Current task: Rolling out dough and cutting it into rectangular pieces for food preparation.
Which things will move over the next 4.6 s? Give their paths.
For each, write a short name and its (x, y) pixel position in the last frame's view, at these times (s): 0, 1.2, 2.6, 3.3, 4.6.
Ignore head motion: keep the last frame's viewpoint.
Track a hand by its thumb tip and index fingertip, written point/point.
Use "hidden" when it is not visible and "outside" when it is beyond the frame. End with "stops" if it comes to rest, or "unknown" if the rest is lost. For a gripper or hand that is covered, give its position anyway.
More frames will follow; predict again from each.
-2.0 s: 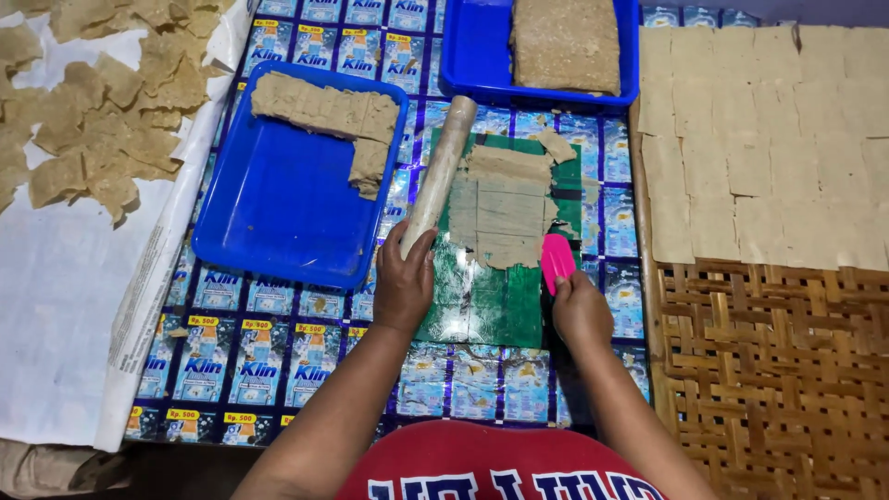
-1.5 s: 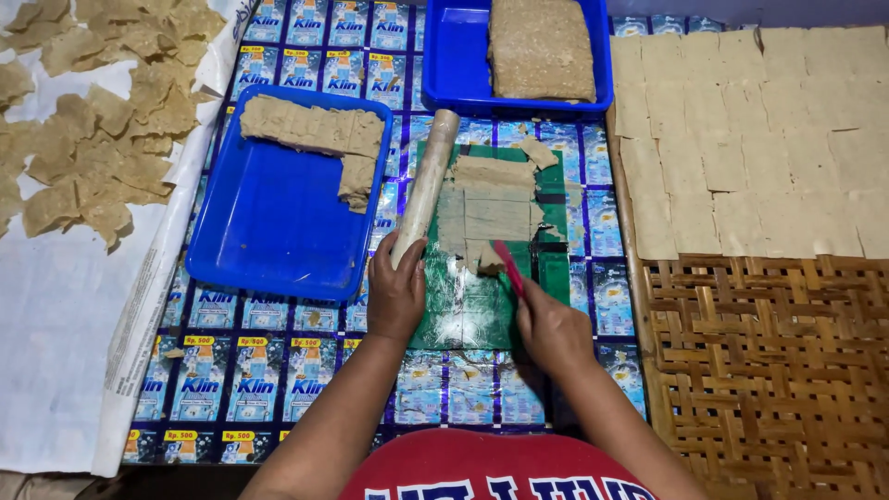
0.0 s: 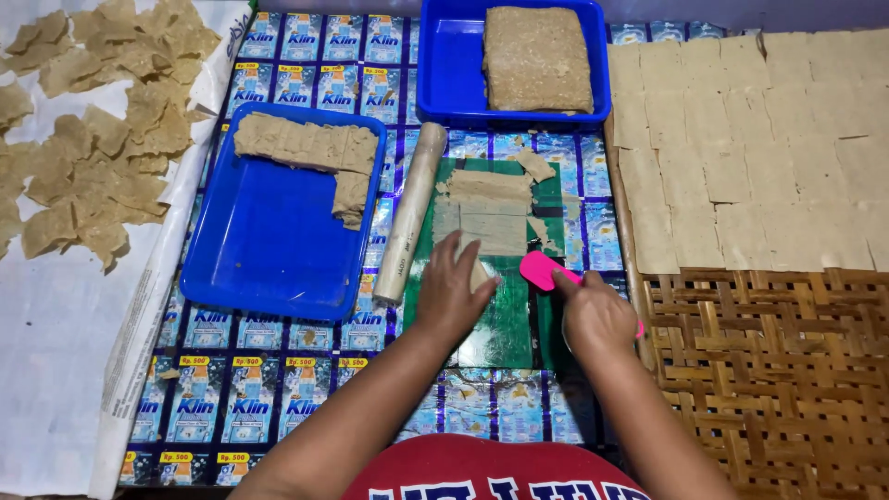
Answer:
pink plastic spatula: (564, 281) (579, 234) (620, 237) (620, 237) (516, 257)
cut rectangular dough piece: (493, 232) (549, 260) outside outside hidden
small dough offcut: (479, 275) (483, 267) (483, 267) (483, 267) (468, 227)
left hand: (496, 281)/(475, 242) (527, 239)/(543, 240) (662, 340)/(659, 285) (660, 320)/(657, 279) (475, 300)/(448, 262)
right hand: (583, 300)/(555, 277) (599, 251)/(567, 248) outside outside (530, 269)/(506, 253)

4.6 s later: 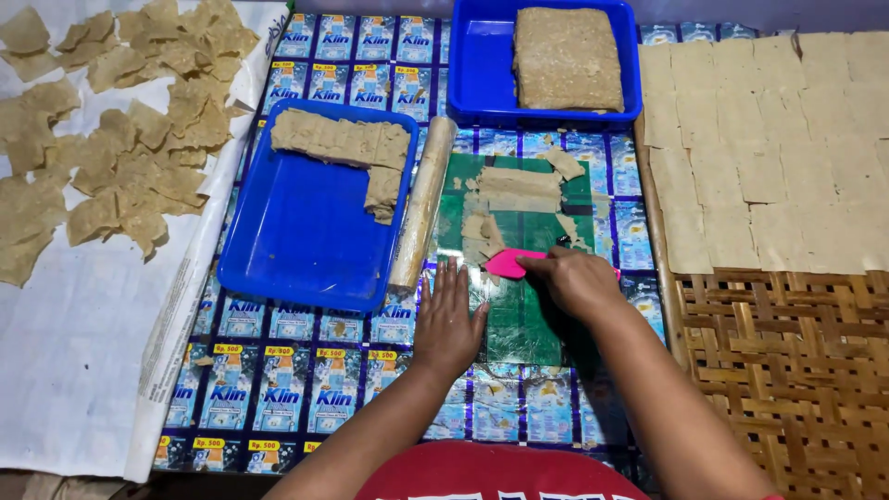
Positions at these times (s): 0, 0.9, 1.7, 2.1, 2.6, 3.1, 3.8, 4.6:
plastic-wrapped rolling pin: (422, 203) (422, 203) (422, 203) (422, 203) (422, 203) (422, 203) (444, 203) (525, 196)
pink plastic spatula: (528, 264) (492, 250) (600, 175) (561, 175) (553, 200) (569, 198) (485, 309) (499, 307)
left hand: (486, 305)/(460, 267) (486, 307)/(448, 262) (482, 268)/(474, 234) (499, 187)/(508, 162) (518, 219)/(510, 181) (515, 222)/(511, 187) (434, 254)/(409, 208) (499, 177)/(490, 180)
right hand: (542, 276)/(518, 260) (506, 268)/(488, 249) (611, 181)/(615, 178) (574, 182)/(563, 174) (566, 232)/(547, 197) (582, 238)/(560, 200) (502, 321)/(488, 297) (563, 166)/(569, 178)

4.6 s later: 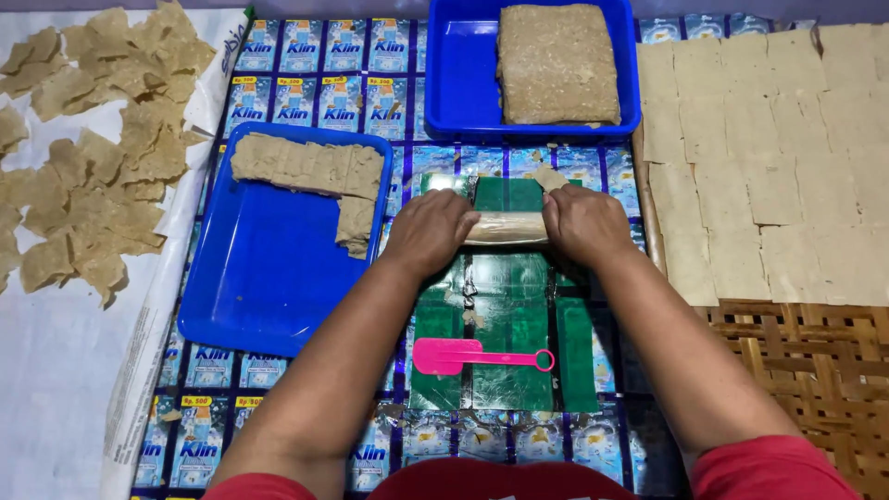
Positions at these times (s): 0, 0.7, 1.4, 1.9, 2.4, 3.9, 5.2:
plastic-wrapped rolling pin: (507, 228) (505, 236) (500, 235) (497, 275) (497, 234) (501, 255) (499, 230)
left hand: (474, 216)/(465, 216) (455, 208)/(450, 184) (453, 216)/(441, 169) (457, 279)/(442, 244) (451, 202)/(438, 159) (456, 227)/(447, 189) (454, 174)/(431, 133)
right hand: (547, 198)/(555, 207) (545, 201)/(540, 162) (535, 211)/(550, 169) (534, 279)/(564, 231) (530, 195)/(547, 151) (539, 225)/(557, 187) (529, 169)/(551, 129)

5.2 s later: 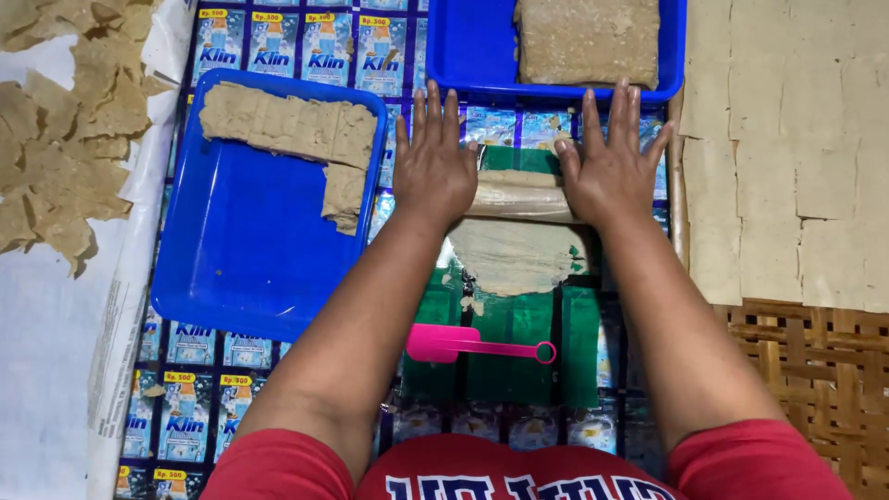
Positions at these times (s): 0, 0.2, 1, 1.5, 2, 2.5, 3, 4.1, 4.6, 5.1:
plastic-wrapped rolling pin: (520, 201) (518, 201) (511, 283) (528, 209) (531, 239) (403, 226) (398, 244) stops
pink plastic spatula: (478, 346) (478, 346) (478, 346) (478, 346) (468, 345) (584, 325) (636, 285) (563, 257) (643, 229) (584, 225)
left hand: (472, 143)/(447, 91) (463, 162)/(450, 100) (471, 313)/(452, 265) (483, 162)/(462, 115) (477, 255)/(470, 213) (412, 302)/(380, 267) (413, 317)/(393, 285) stops
right hand: (560, 140)/(591, 90) (556, 154)/(583, 100) (558, 306)/(594, 256) (569, 156)/(592, 110) (468, 372)/(470, 339) (577, 349)/(566, 331) (635, 305)/(624, 293) (549, 280)/(553, 270) (642, 243)/(640, 237) (567, 247)/(576, 237)

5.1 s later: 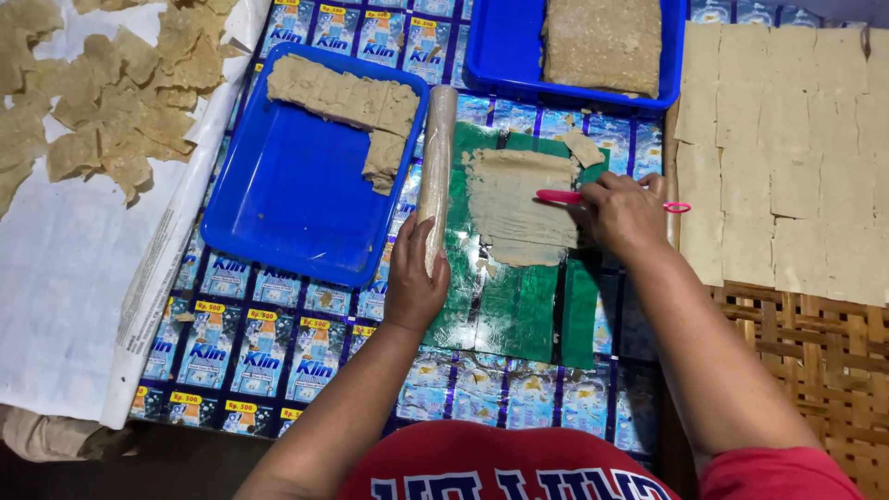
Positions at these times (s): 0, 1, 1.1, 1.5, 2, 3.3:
pink plastic spatula: (590, 199) (569, 293) (569, 293) (572, 258) (550, 242) (546, 260)
right hand: (577, 208)/(586, 200) (567, 301)/(580, 304) (565, 299)/(578, 302) (567, 262)/(578, 265) (546, 244)/(558, 248) (542, 266)/(549, 277)

